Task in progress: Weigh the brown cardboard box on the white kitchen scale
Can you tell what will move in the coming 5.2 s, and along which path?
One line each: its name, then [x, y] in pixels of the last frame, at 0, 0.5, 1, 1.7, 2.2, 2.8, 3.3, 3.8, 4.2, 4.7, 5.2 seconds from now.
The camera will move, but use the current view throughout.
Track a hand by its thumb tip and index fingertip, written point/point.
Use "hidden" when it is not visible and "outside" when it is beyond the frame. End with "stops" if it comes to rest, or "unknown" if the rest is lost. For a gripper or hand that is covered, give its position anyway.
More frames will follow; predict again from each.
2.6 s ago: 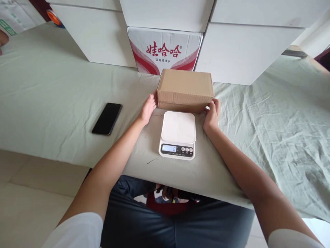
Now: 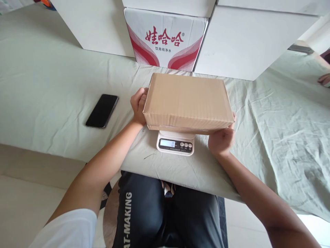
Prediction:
right hand: [225, 122]/[221, 114] [224, 123]/[221, 116] [226, 115]/[232, 116] [224, 115]/[226, 119] [219, 117]/[223, 127] [224, 122]/[229, 125] [223, 124]/[229, 129] [224, 120]/[229, 126] [220, 119]/[225, 120] [216, 115]/[220, 118] [214, 115]/[217, 115]

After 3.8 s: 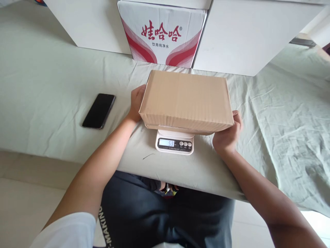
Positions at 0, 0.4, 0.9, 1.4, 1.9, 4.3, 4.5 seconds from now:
left hand: [148, 85]/[141, 97] [147, 88]/[141, 99] [147, 89]/[141, 100] stops
right hand: [224, 118]/[229, 124] [220, 116]/[225, 118] [215, 113]/[220, 116] [214, 113]/[217, 113] [212, 113]/[217, 115] [222, 108]/[226, 122] [222, 108]/[226, 122]

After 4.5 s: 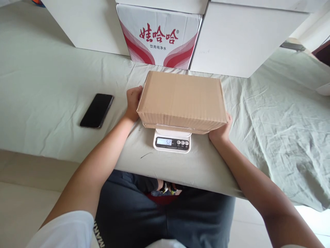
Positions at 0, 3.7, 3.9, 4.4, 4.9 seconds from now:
brown cardboard box: [183, 102] [182, 95] [180, 78] stops
left hand: [142, 90]/[137, 100] [147, 88]/[142, 98] [139, 80]/[144, 87] unknown
right hand: [217, 107]/[221, 121] [214, 110]/[210, 116] [220, 111]/[207, 106] [209, 92]/[201, 92] [211, 93]/[205, 95]

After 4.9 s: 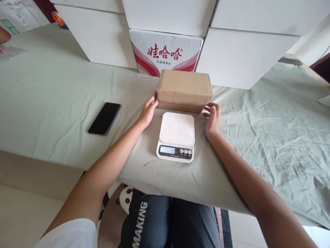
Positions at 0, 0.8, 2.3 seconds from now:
brown cardboard box: [184, 90] [184, 90] [188, 84]
left hand: [160, 100]/[163, 96] [159, 100]/[163, 94] [153, 95]/[159, 95]

